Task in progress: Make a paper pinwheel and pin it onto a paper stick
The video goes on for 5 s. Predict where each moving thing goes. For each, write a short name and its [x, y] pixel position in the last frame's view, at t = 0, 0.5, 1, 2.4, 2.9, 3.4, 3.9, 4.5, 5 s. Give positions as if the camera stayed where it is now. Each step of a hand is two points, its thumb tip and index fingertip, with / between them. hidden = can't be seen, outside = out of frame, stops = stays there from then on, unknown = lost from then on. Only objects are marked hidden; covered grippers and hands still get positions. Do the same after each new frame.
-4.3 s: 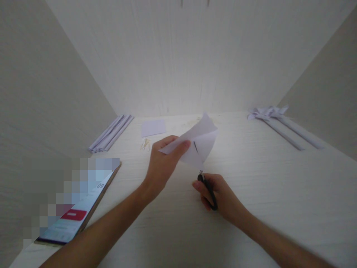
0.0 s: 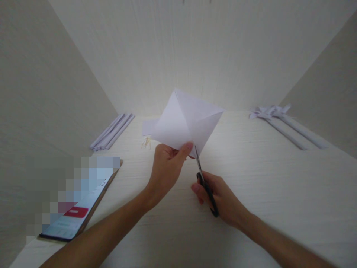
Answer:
white creased paper square: [187, 124] [187, 123] [188, 123] [189, 124] [189, 124] [189, 124] [188, 124] [187, 123] [194, 129]

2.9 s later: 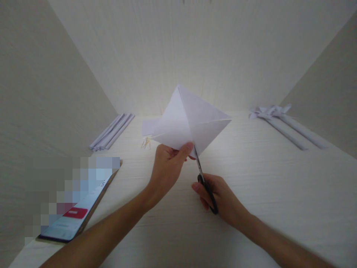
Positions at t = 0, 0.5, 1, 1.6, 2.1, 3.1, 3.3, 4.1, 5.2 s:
white creased paper square: [189, 124] [189, 124] [188, 124] [187, 123] [194, 129] [201, 135] [201, 135] [200, 135] [197, 134]
left hand: [193, 143]/[194, 158] [193, 143]/[194, 157] [193, 143]/[194, 156] [194, 143]/[194, 156] [197, 148]/[198, 158] [203, 154]/[202, 158] [203, 154]/[201, 159] [202, 154]/[201, 159] [198, 151]/[195, 160]

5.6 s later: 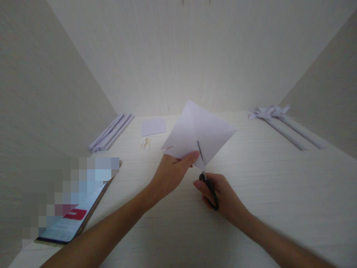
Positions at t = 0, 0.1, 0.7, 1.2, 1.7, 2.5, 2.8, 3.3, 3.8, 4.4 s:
white creased paper square: [196, 135] [196, 135] [178, 127] [190, 150] [184, 160] [178, 158] [178, 159] [181, 160] stops
black-handled scissors: [205, 176] [205, 176] [202, 176] [226, 159] [224, 161] [221, 164] stops
left hand: [197, 152]/[194, 160] [197, 151]/[194, 160] [184, 139]/[186, 145] [197, 163]/[200, 169] [196, 176]/[196, 186] [193, 168]/[192, 176] [193, 169]/[193, 178] [195, 172]/[195, 185] [194, 172]/[196, 182] [195, 172]/[196, 179]
right hand: [190, 183]/[204, 196] [190, 183]/[204, 196] [189, 184]/[201, 195] [204, 166]/[211, 169] [202, 171]/[211, 169] [202, 175]/[210, 173] [198, 181]/[208, 176] stops

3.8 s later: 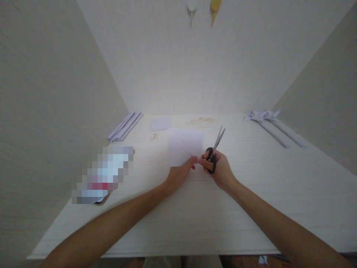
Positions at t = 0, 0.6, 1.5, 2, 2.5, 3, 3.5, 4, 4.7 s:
white creased paper square: [186, 147] [186, 148] [185, 147] [168, 137] stops
black-handled scissors: [214, 151] [214, 151] [213, 151] [209, 154] [201, 167] stops
left hand: [195, 156]/[195, 164] [196, 157]/[195, 162] [196, 156]/[196, 161] [180, 144]/[180, 146] [181, 143]/[181, 144] [182, 143]/[182, 146] stops
right hand: [197, 160]/[206, 158] [197, 162]/[206, 159] [198, 161]/[206, 159] [201, 155]/[207, 174] [193, 171]/[211, 186] stops

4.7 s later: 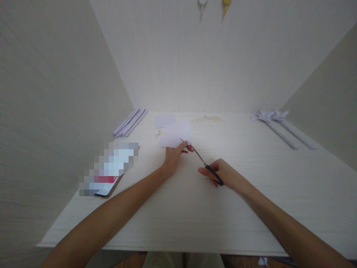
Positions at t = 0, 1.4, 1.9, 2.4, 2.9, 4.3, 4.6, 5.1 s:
white creased paper square: [176, 135] [175, 135] [175, 135] [175, 136] [175, 136] [198, 142] [202, 141] [198, 138]
black-handled scissors: [205, 165] [206, 165] [206, 164] [205, 164] [205, 164] [219, 151] [234, 145] [221, 150]
left hand: [188, 141]/[189, 145] [188, 141]/[188, 145] [188, 141]/[188, 145] [188, 141]/[188, 145] [187, 141]/[188, 144] [188, 141]/[186, 144] [198, 151]/[197, 150] [201, 150]/[199, 151]
right hand: [197, 169]/[215, 184] [197, 169]/[214, 184] [197, 170]/[214, 183] [197, 170]/[214, 183] [197, 170]/[214, 184] [204, 156]/[209, 159] [217, 146]/[221, 151] [204, 156]/[208, 160]

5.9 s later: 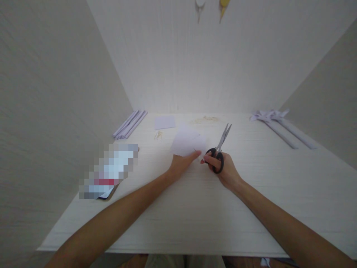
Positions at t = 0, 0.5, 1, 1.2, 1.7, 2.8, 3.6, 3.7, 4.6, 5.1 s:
white creased paper square: [187, 141] [188, 142] [189, 143] [189, 143] [189, 143] [176, 139] [172, 138] stops
black-handled scissors: [218, 151] [217, 152] [217, 151] [217, 151] [217, 151] [215, 151] [204, 167] stops
left hand: [200, 150]/[196, 152] [200, 151]/[197, 147] [201, 152]/[200, 150] [202, 152]/[200, 151] [200, 152]/[198, 154] [190, 143]/[190, 145] [186, 140]/[185, 142] stops
right hand: [204, 156]/[203, 161] [201, 160]/[204, 159] [201, 159]/[203, 159] [201, 158]/[203, 160] [201, 157]/[202, 161] [205, 151]/[203, 163] [195, 172]/[213, 186] [196, 172]/[214, 185] stops

